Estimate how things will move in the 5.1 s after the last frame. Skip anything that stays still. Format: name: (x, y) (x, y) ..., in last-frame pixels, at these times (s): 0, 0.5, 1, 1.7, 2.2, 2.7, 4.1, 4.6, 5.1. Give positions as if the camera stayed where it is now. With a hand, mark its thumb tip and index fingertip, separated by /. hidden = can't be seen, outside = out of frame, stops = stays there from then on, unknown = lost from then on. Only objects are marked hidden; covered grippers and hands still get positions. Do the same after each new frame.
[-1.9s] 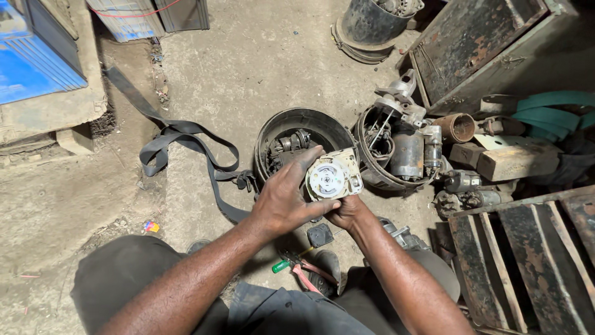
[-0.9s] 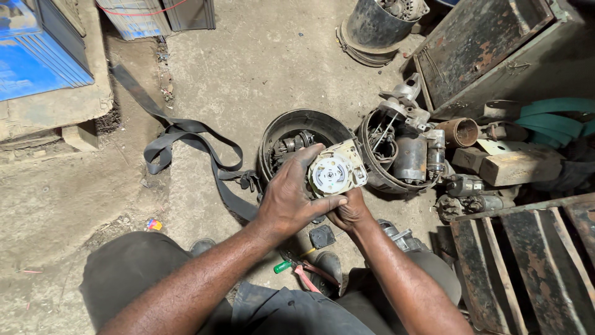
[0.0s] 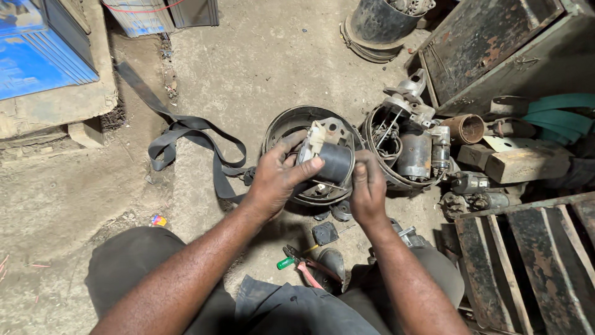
metal seatbelt retractor with grey strap: (330, 160) (329, 158) (335, 148) (334, 116) (330, 127) (333, 138) (352, 144) (389, 124) (388, 130)
left hand: (318, 164)/(306, 136) (321, 165)/(306, 132) (339, 192)/(320, 102) (343, 117)/(317, 76) (324, 82)/(331, 89) (328, 85)/(322, 107) (349, 95)/(330, 109) (370, 165)/(352, 127) (345, 135)/(350, 126)
right hand: (359, 161)/(349, 162) (356, 155)/(335, 155) (366, 149)/(353, 146) (363, 119)/(357, 123) (360, 124)/(356, 125) (361, 134)/(352, 126) (373, 130)/(349, 105) (438, 111)/(396, 94) (423, 119)/(394, 86)

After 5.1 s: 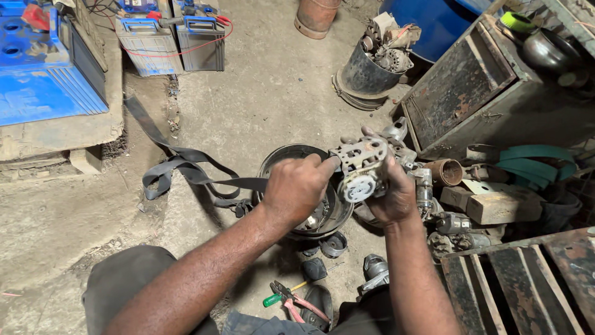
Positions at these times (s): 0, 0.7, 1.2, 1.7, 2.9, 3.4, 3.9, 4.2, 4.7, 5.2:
metal seatbelt retractor with grey strap: (361, 167) (365, 170) (367, 171) (357, 176) (383, 172) (553, 170) (418, 163) (403, 176) (386, 187) (426, 265)
left hand: (324, 170)/(328, 163) (324, 168)/(325, 164) (314, 172)/(312, 170) (314, 194)/(314, 167) (283, 175)/(289, 165) unknown
right hand: (389, 159)/(366, 131) (382, 161)/(369, 137) (381, 167)/(372, 138) (375, 158)/(357, 147) (410, 155)/(390, 143) (579, 167)/(545, 138) (462, 154)/(430, 137) (448, 174)/(411, 139) (407, 203)/(386, 156) (438, 332)/(465, 265)

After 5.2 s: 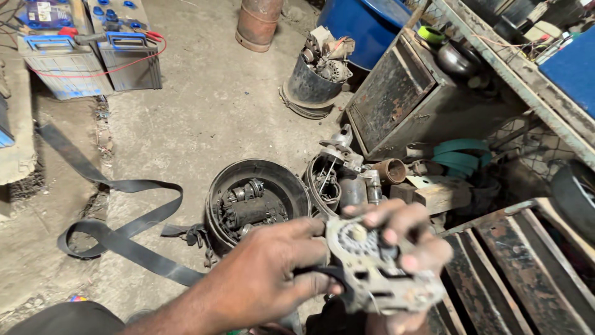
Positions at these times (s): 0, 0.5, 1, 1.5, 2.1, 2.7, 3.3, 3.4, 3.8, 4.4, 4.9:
metal seatbelt retractor with grey strap: (377, 265) (387, 288) (386, 288) (387, 288) (376, 280) (376, 266) (383, 274) (386, 279) (380, 282) (400, 296) (348, 266)
left hand: (331, 291)/(338, 266) (320, 320)/(345, 286) (307, 324)/(321, 303) (318, 334)/(329, 307) (332, 321)/(339, 286) (333, 302)/(331, 278) (328, 313)/(332, 297) (329, 324)/(339, 299) (318, 333)/(323, 310) (350, 334)/(345, 312) (325, 283)/(329, 267)
right hand: (392, 327)/(407, 260) outside/(441, 318) (399, 334)/(432, 315) (415, 329)/(436, 316) (398, 318)/(413, 299) outside/(408, 264) (407, 303)/(418, 283) (420, 305)/(425, 298) (437, 328)/(438, 316) outside/(474, 325) (373, 290)/(361, 248)

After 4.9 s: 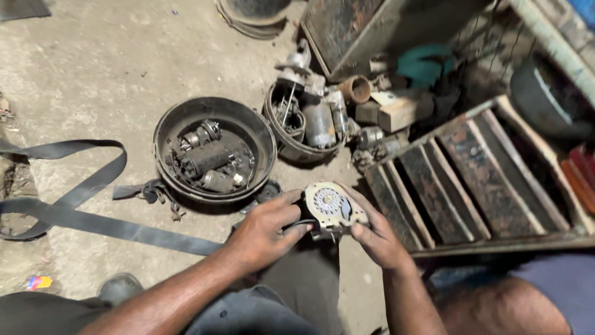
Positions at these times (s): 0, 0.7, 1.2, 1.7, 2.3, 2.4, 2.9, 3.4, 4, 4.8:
metal seatbelt retractor with grey strap: (328, 208) (329, 211) (330, 208) (334, 201) (335, 202) (335, 202) (330, 203) (328, 201) (326, 201) (327, 193)
left hand: (306, 229)/(309, 213) (302, 232)/(299, 223) (303, 232)/(296, 226) (315, 229)/(309, 222) (314, 229)/(303, 226) (316, 225)/(304, 223) (309, 230)/(297, 224) (309, 229)/(296, 221) (326, 236)/(318, 175) (308, 222)/(299, 187)
right hand: (356, 229)/(341, 186) (346, 218)/(344, 192) (348, 215)/(343, 190) (353, 205)/(343, 182) (354, 207)/(340, 180) (354, 208)/(340, 180) (348, 210)/(336, 180) (349, 209)/(335, 180) (352, 208)/(336, 176) (344, 195)/(334, 167)

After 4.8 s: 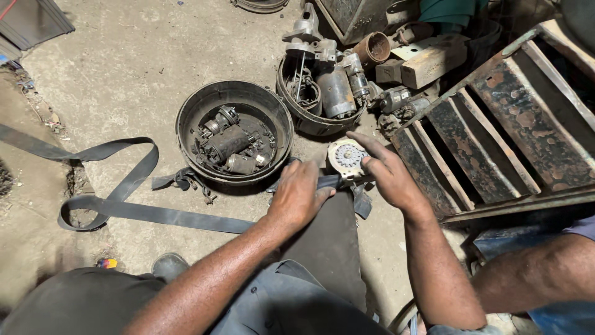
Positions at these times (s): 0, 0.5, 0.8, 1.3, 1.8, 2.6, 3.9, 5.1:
metal seatbelt retractor with grey strap: (348, 162) (353, 163) (350, 165) (348, 166) (347, 161) (346, 160) (361, 152) (363, 156)
left hand: (332, 194)/(318, 160) (333, 185)/(321, 179) (323, 190)/(309, 186) (322, 188)/(310, 185) (316, 187)/(305, 182) (315, 187)/(306, 180) (328, 156)/(330, 166) (325, 164)/(322, 174)
right hand: (365, 162)/(351, 135) (373, 155)/(358, 139) (371, 155)/(353, 141) (361, 167)/(352, 141) (370, 146)/(351, 137) (374, 144)/(350, 138) (378, 125)/(351, 118) (366, 133)/(352, 123)

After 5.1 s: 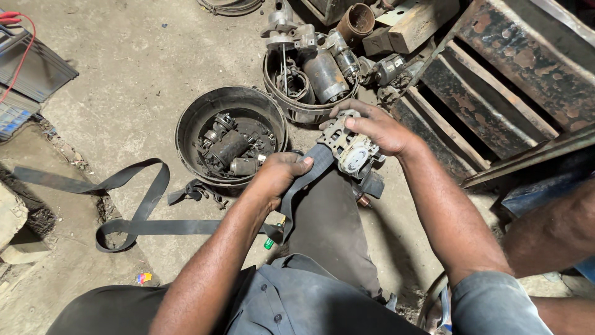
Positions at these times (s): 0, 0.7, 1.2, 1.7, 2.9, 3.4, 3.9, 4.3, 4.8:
metal seatbelt retractor with grey strap: (349, 145) (348, 144) (349, 146) (349, 148) (268, 140) (265, 144) (257, 136) (255, 137) (239, 145)
left hand: (312, 160)/(312, 170) (312, 161)/(311, 170) (312, 163)/(313, 170) (315, 161)/(315, 170) (260, 180)/(269, 180) (244, 185)/(248, 183) (260, 267)/(267, 247) (254, 256)/(246, 223) (240, 173)/(209, 135)
right hand: (344, 122)/(332, 114) (346, 121)/(331, 114) (352, 121)/(333, 114) (351, 118)/(333, 115) (271, 105)/(245, 109) (264, 107)/(249, 117) (255, 98)/(241, 108) (250, 100)/(237, 110) (241, 105)/(231, 119)

